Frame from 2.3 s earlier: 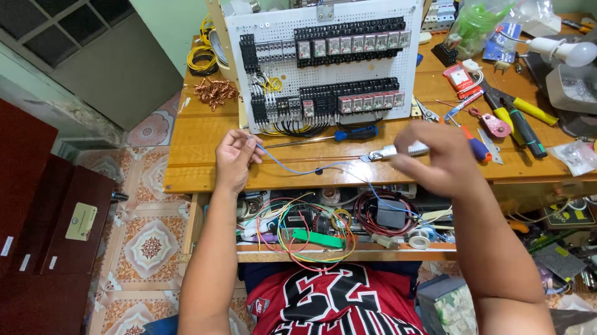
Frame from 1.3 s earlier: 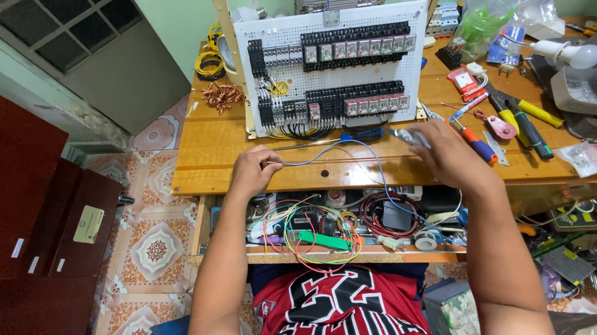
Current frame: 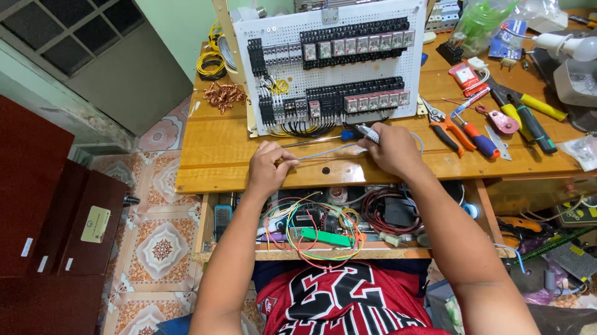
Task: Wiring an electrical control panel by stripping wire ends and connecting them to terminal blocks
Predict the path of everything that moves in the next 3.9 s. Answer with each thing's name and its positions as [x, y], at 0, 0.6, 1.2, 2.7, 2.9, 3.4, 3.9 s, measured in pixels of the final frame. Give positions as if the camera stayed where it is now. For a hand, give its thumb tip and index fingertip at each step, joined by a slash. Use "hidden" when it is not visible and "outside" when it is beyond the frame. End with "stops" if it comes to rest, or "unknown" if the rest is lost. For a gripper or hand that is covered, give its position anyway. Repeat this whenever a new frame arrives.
thin blue wire: [418, 139] [416, 140] [420, 140] [412, 137] [404, 135] [400, 137] [399, 136]
silver utility knife: [375, 137] [373, 138] [376, 141] [373, 144] [363, 147] [332, 163] [326, 155]
left hand: [299, 161]/[294, 160] [288, 154]/[285, 157] [288, 157]/[286, 157] [298, 154]/[298, 147] [304, 160]/[305, 153] [300, 159]/[299, 153] [294, 163]/[296, 160]
right hand: [361, 144]/[371, 142] [362, 147]/[373, 144] [370, 149]/[379, 146] [360, 153]/[357, 135] [349, 153]/[344, 140] [321, 167]/[316, 153] [320, 161]/[305, 149]

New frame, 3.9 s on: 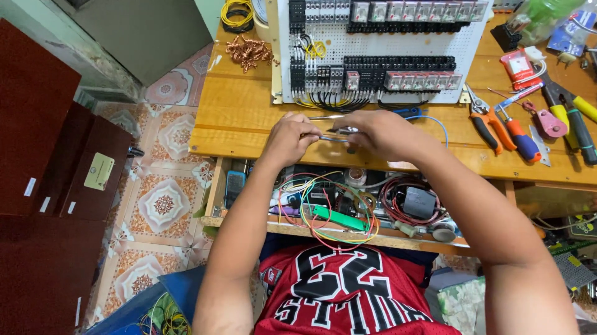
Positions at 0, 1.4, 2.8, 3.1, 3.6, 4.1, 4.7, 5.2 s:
silver utility knife: [356, 133] [354, 139] [363, 132] [365, 133] stops
left hand: [318, 137]/[320, 134] [310, 134]/[315, 138] [298, 137]/[311, 138] [299, 135]/[315, 136] [302, 132]/[317, 137] [302, 133]/[317, 137] [319, 137]/[318, 135] [319, 133]/[315, 133]
right hand: [349, 139]/[335, 123] [338, 139]/[333, 137] [339, 137]/[330, 136] [340, 138]/[332, 138] [343, 140]/[326, 135] stops

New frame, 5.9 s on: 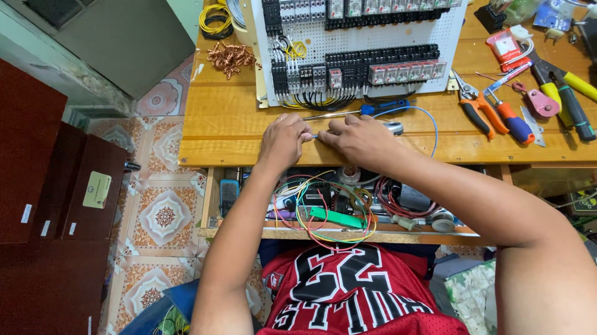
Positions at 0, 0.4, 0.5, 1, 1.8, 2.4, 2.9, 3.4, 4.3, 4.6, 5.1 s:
thin blue wire: [430, 116] [431, 117] [431, 117] [430, 116] [432, 119] [432, 119] [435, 106] [447, 117] [441, 115] [440, 117] [459, 115]
silver utility knife: [364, 130] [364, 132] [365, 132] [365, 131] [364, 136] [455, 127] [471, 142] stops
left hand: [310, 135]/[306, 137] [311, 137]/[308, 135] [312, 137]/[310, 135] [309, 138]/[314, 128] [312, 138]/[310, 136] [301, 119]/[300, 122] [342, 130]/[335, 133] [359, 122]/[351, 125] [365, 135]/[369, 133] [365, 137]/[369, 135] [362, 134]/[362, 135]
right hand: [338, 142]/[324, 136] [340, 143]/[324, 136] [340, 143]/[324, 137] [339, 143]/[324, 136] [342, 143]/[330, 136] [445, 129]/[438, 106] [440, 107]/[430, 98] [362, 139]/[355, 136] [363, 137]/[365, 136] stops

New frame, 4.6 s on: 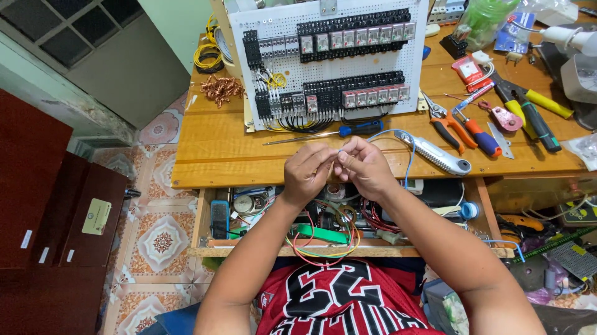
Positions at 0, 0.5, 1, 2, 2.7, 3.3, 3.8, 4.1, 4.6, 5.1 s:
thin blue wire: [403, 132] [419, 130] [419, 131] [406, 123] [403, 136] [357, 166] [358, 149] [357, 147] [393, 143] [391, 143]
silver utility knife: [436, 154] [436, 154] [436, 154] [436, 154] [436, 154] [436, 154] [436, 154] [436, 154] [436, 154] [424, 149]
left hand: [335, 153]/[338, 151] [335, 151]/[335, 151] [333, 151]/[331, 153] [324, 149]/[321, 144] [305, 135]/[304, 137] [257, 120]/[255, 121] [282, 154]/[283, 150] [282, 156]/[283, 153] stops
right hand: [338, 154]/[341, 153] [339, 154]/[337, 151] [336, 157]/[336, 155] [331, 160]/[333, 154] [326, 163]/[326, 160] [335, 163]/[335, 162] [364, 148]/[363, 147] [361, 150]/[360, 146] [416, 136]/[420, 126] [413, 153]/[418, 137]

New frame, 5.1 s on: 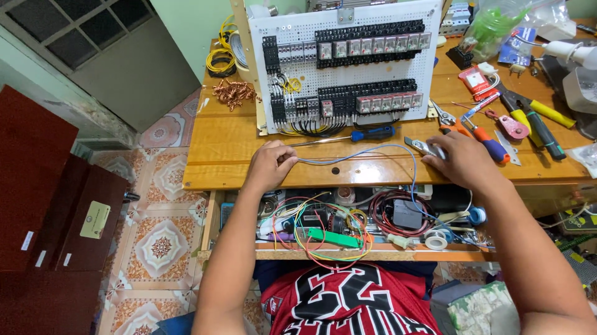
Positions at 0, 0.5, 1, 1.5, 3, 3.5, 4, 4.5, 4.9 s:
thin blue wire: [405, 148] [335, 160] [401, 149] [401, 149] [399, 150] [398, 150] [395, 148] [395, 149] [400, 150]
silver utility knife: [437, 154] [370, 153] [332, 155] [339, 156] [335, 156] stops
left hand: [296, 158]/[295, 159] [295, 160]/[295, 157] [293, 159]/[293, 157] [290, 161]/[291, 159] [284, 161]/[287, 163] [284, 160]/[285, 163] [283, 162]/[285, 166] [281, 160]/[284, 167] [278, 159]/[287, 165]
right hand: [425, 159]/[429, 143] [363, 156]/[348, 140] [311, 161]/[310, 152] [311, 165]/[308, 157] [309, 165]/[308, 159] [311, 165]/[308, 161] [302, 164]/[304, 162] stops

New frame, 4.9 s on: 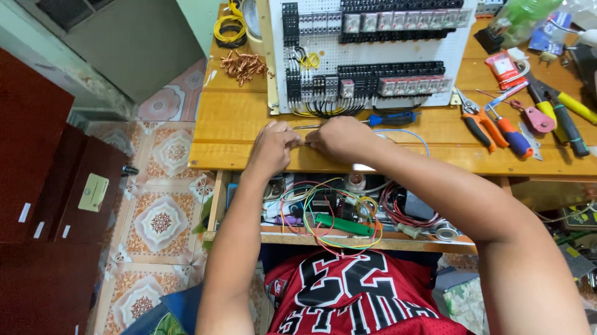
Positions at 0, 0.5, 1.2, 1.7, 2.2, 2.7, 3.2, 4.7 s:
left hand: [289, 141]/[298, 147] [290, 141]/[297, 148] [289, 143]/[298, 149] [289, 143]/[298, 148] [290, 142]/[300, 146] [289, 141]/[299, 147] [303, 145]/[303, 145] [302, 140]/[302, 145]

